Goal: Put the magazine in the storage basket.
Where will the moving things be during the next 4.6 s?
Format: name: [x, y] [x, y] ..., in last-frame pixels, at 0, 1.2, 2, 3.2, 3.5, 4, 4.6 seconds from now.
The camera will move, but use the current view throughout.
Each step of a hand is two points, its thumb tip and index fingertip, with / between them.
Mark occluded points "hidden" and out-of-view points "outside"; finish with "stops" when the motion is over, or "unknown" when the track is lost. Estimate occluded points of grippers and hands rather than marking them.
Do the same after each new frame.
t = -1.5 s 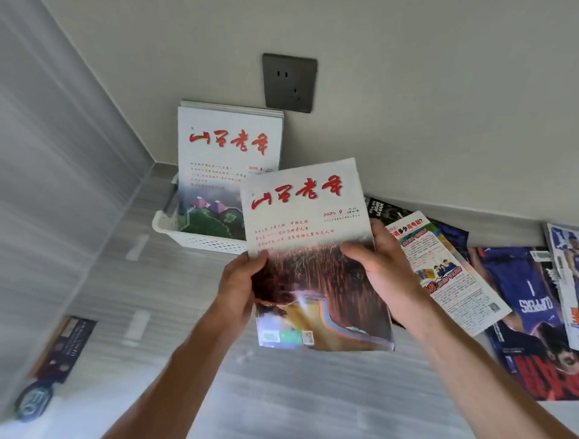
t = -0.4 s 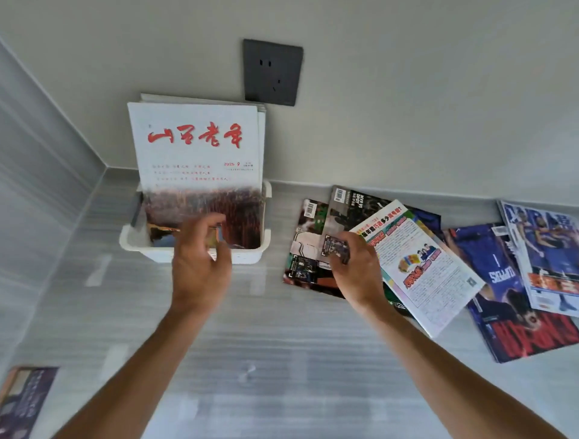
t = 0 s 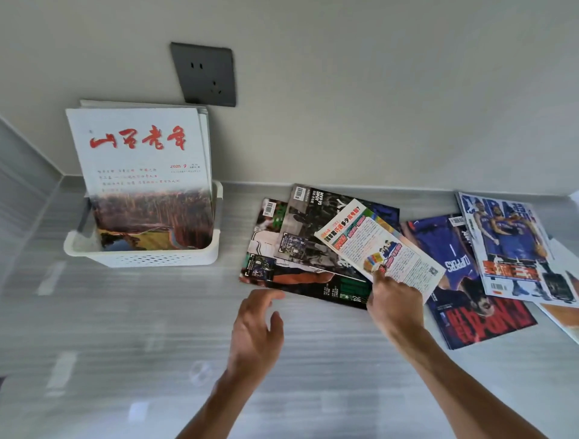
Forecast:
small Special Focus magazine: [380, 251] [136, 153] [146, 186] stops
NBA magazine with white MVP vs DPOY cover and black back: [317, 222] [317, 222] [338, 244] [299, 279] [284, 301] [293, 302] [296, 290]
left hand: [275, 313]/[284, 294] [82, 178]/[85, 158] [233, 270]/[238, 250] [290, 293]/[295, 285] [254, 307]/[243, 296] [237, 293]/[257, 303] [250, 301]/[248, 288]
right hand: [379, 290]/[382, 285] [203, 184]/[193, 184] [282, 300]/[297, 264] [289, 278]/[296, 266] [316, 285]/[322, 291] [252, 309]/[257, 306] [336, 285]/[324, 271]

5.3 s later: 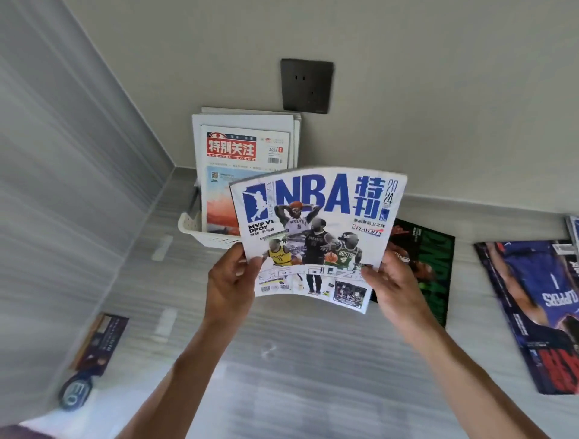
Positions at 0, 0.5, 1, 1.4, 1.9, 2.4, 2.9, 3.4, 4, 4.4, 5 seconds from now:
NBA magazine with white MVP vs DPOY cover and black back: [315, 237] [225, 156] [233, 172] [236, 171] [236, 171] [236, 171] [236, 171] [236, 171] [236, 171] hidden hidden
NBA magazine with dark game photo cover and green Celtics back: [423, 264] [423, 264] [423, 264] [387, 263] [389, 262] [378, 262] [359, 255] [322, 255] [247, 144] [227, 166] [238, 169]
left hand: [259, 256]/[264, 241] [183, 181]/[185, 176] [191, 195]/[180, 185] [280, 273]/[287, 265] [314, 291]/[323, 265] [345, 280]/[339, 277] [309, 301]/[306, 295] [286, 259]/[283, 242] [179, 171]/[169, 154] [176, 178]/[175, 168] [280, 244]/[278, 224]
right hand: [359, 266]/[351, 239] [275, 184]/[268, 174] [288, 196]/[292, 190] [337, 285]/[345, 279] [367, 288]/[359, 280] [449, 279]/[468, 260] [404, 267]/[404, 246] [366, 272]/[367, 254] [301, 181]/[296, 167] [276, 186]/[264, 177] [335, 255]/[336, 235]

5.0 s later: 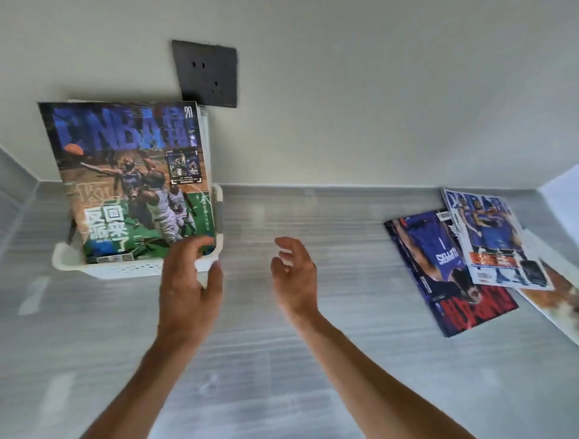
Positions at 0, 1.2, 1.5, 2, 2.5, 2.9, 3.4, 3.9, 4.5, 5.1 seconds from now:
NBA magazine with big 3 cover and Clippers back: [445, 272] [476, 257] [437, 282] [311, 268] [225, 276] [189, 290] [132, 148] [143, 172] [154, 188] [154, 188]
left hand: [215, 263]/[209, 240] [368, 349]/[351, 291] [353, 311]/[356, 257] [293, 286]/[294, 283] [180, 306]/[175, 287] [139, 315]/[121, 291] [3, 155]/[10, 121] [42, 181]/[40, 166] [146, 251]/[144, 214] [390, 300]/[393, 255]
right hand: [276, 261]/[274, 240] [469, 305]/[456, 287] [430, 330]/[404, 317] [362, 253]/[399, 203] [270, 287]/[259, 272] [241, 285]/[225, 273] [173, 172]/[166, 152] [184, 176]/[180, 163] [214, 214]/[218, 195] [411, 289]/[428, 266]

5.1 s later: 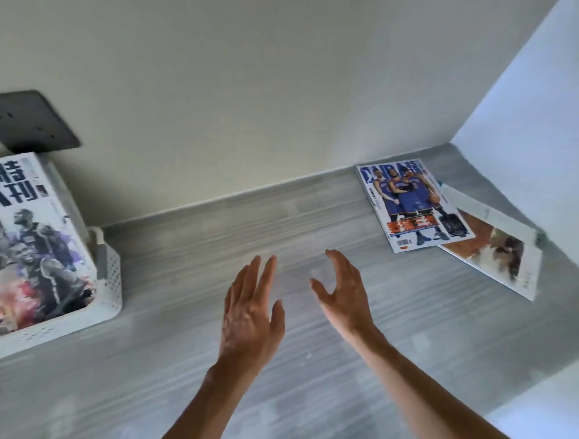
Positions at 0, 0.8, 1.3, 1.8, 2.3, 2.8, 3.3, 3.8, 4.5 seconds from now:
NBA magazine with Knicks trio and navy Wolves covers: [413, 204] [413, 204] [408, 210] [333, 282] [320, 286] [258, 285] [81, 286] outside outside
left hand: [283, 300]/[274, 254] [347, 302]/[313, 262] [346, 302]/[311, 263] [299, 320]/[310, 278] [317, 288]/[307, 280] [250, 303]/[248, 277] [16, 355]/outside outside [54, 313]/[22, 268]
right hand: [316, 280]/[331, 252] [398, 253]/[417, 240] [407, 243]/[398, 233] [366, 296]/[378, 288] [348, 284]/[351, 278] [294, 285]/[297, 268] [138, 289]/[123, 273] [32, 232]/[30, 232] [154, 276]/[157, 254]

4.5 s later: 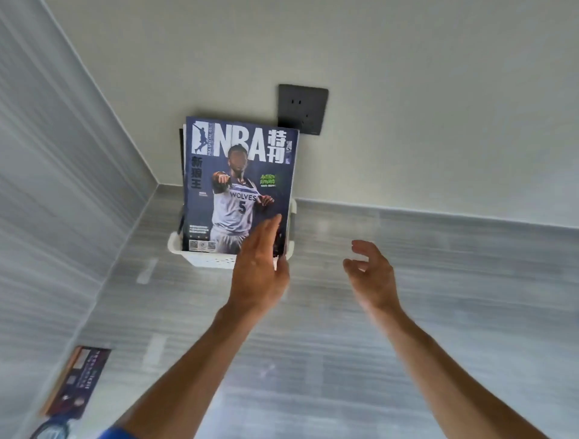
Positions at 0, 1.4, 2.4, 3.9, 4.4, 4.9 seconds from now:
white perforated storage basket: [222, 258] [222, 258] [222, 258] [239, 261] [247, 310] outside
white magazine with red calligraphy cover and orange painting on back: hidden outside [472, 301] [244, 192] [250, 235] [284, 338]
left hand: [281, 257]/[275, 216] [515, 396]/[499, 321] [443, 293]/[438, 285] [193, 241]/[190, 222] [189, 297]/[194, 271] outside/[197, 391]
right hand: [346, 260]/[350, 242] outside [502, 286]/[484, 279] [289, 252]/[289, 229] [310, 298]/[301, 277] [358, 415]/[350, 360]

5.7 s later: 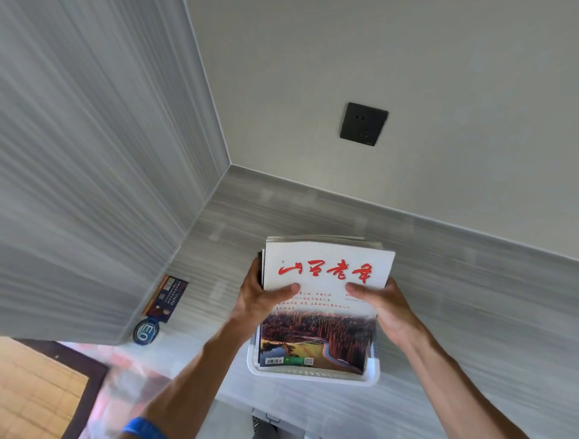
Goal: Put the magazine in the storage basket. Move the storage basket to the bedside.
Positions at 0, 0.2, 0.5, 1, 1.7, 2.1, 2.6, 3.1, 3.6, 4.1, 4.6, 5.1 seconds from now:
white perforated storage basket: [312, 371] [312, 371] [316, 367] [313, 366] [309, 367] [265, 354] [167, 338] [144, 314] [150, 302] [143, 304] [131, 314] [131, 314]
white magazine with red calligraphy cover and orange painting on back: [318, 306] [327, 309] [331, 333] [325, 340] [333, 342] [279, 317] [178, 290] [155, 273] [150, 265] [140, 270] [141, 270] [134, 270]
stack of magazines with red calligraphy and green landscape cover: [324, 240] [328, 262] [329, 298] [320, 298] [330, 302] [258, 284] [135, 254] [99, 244] [93, 241] [80, 240] stops
left hand: [298, 295]/[283, 266] [293, 314]/[272, 274] [295, 340]/[272, 282] [288, 338]/[283, 310] [288, 343]/[277, 310] [239, 338]/[222, 315] [147, 332]/[120, 319] [127, 310]/[95, 314] [123, 299]/[85, 315] [140, 307]/[64, 329] [129, 316]/[56, 325] [133, 320]/[75, 305]
right hand: [345, 297]/[347, 275] [353, 321]/[358, 290] [354, 342]/[360, 297] [350, 347]/[350, 328] [346, 340]/[351, 335] [290, 317]/[284, 294] [192, 292]/[182, 270] [170, 266]/[157, 253] [159, 253]/[151, 237] [147, 253]/[159, 226] [176, 249]/[178, 253] [132, 191]/[122, 209]

